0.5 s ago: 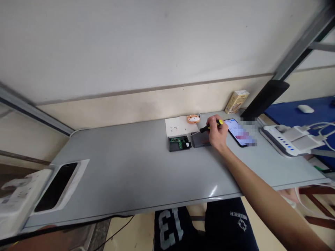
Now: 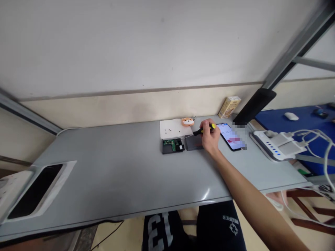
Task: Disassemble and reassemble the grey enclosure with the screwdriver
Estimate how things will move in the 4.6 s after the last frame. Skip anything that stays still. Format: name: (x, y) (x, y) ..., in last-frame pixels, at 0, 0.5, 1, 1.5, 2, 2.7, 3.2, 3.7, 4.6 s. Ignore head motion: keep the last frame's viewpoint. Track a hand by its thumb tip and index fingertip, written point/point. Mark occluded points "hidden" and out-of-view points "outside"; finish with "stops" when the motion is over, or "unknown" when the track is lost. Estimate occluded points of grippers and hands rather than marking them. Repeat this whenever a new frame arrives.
black and yellow screwdriver: (200, 132) (201, 131) (196, 133) (191, 134) (191, 135) (194, 132) (193, 132) (195, 132) (192, 133)
right hand: (206, 121)/(202, 129) (205, 121)/(202, 130) (198, 123)/(197, 131) (190, 128)/(191, 133) (190, 128)/(190, 134) (199, 119)/(194, 129) (198, 120)/(195, 130) (197, 122)/(195, 130) (193, 125)/(193, 132)

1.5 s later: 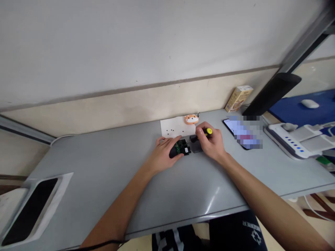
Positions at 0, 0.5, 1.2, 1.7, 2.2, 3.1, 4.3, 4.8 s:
left hand: (182, 154)/(182, 137) (182, 154)/(182, 143) (178, 146)/(178, 147) (179, 147)/(178, 148) (171, 143)/(170, 146) (182, 155)/(184, 141) (182, 154)/(181, 149) (181, 154)/(180, 150)
right hand: (197, 129)/(197, 135) (196, 130)/(196, 135) (206, 118)/(201, 130) (206, 120)/(202, 130) (204, 121)/(202, 131) (199, 125)/(199, 133) (198, 128)/(198, 135) (197, 128)/(197, 135)

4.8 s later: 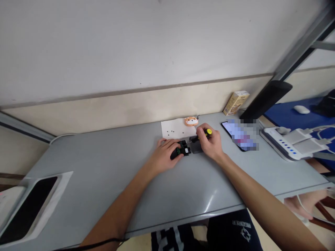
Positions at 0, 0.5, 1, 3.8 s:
black and yellow screwdriver: (198, 137) (197, 137) (187, 129) (194, 130)
right hand: (198, 129)/(198, 136) (197, 129)/(198, 135) (182, 122)/(190, 128) (193, 119)/(196, 125)

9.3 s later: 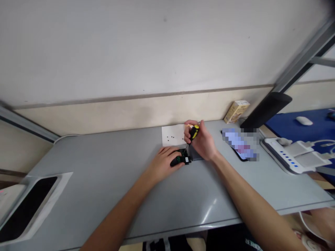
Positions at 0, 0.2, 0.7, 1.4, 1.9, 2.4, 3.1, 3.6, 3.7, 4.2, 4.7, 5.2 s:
black and yellow screwdriver: (193, 134) (192, 138) (194, 139) (200, 125) (195, 129) (191, 131) (190, 132) (185, 137) (185, 136) (182, 139) (176, 136) (179, 135)
left hand: (183, 163)/(183, 157) (183, 163)/(184, 157) (183, 163)/(184, 157) (180, 159)/(182, 155) (171, 148)/(172, 144) (172, 149)/(172, 149) (171, 150)/(171, 149) (164, 151)/(169, 151) (164, 151)/(169, 151) (166, 151)/(171, 153) stops
right hand: (199, 121)/(189, 128) (194, 128)/(195, 132) (195, 126)/(197, 132) (198, 123)/(198, 125) (195, 124)/(193, 127) (192, 126)/(188, 130) (191, 127)/(188, 130) (182, 135)/(184, 137) (182, 135)/(184, 138) (174, 136)/(179, 138) (181, 125)/(173, 127) (187, 124)/(180, 128)

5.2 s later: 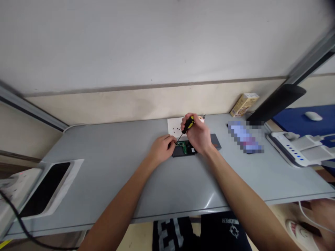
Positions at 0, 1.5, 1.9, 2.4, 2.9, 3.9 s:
black and yellow screwdriver: (187, 125) (185, 129) (190, 126) (190, 126) (190, 125) (216, 142)
grey enclosure cover: (214, 142) (214, 142) (214, 142) (214, 142) (214, 142) (207, 144)
left hand: (173, 142)/(177, 144) (172, 142)/(177, 143) (172, 142)/(177, 144) (173, 142)/(177, 144) (172, 142)/(176, 144) (176, 158)/(174, 143)
right hand: (196, 114)/(188, 118) (193, 115)/(184, 121) (196, 114)/(187, 119) (196, 114)/(187, 120) (200, 112)/(189, 117) (213, 152)/(206, 137)

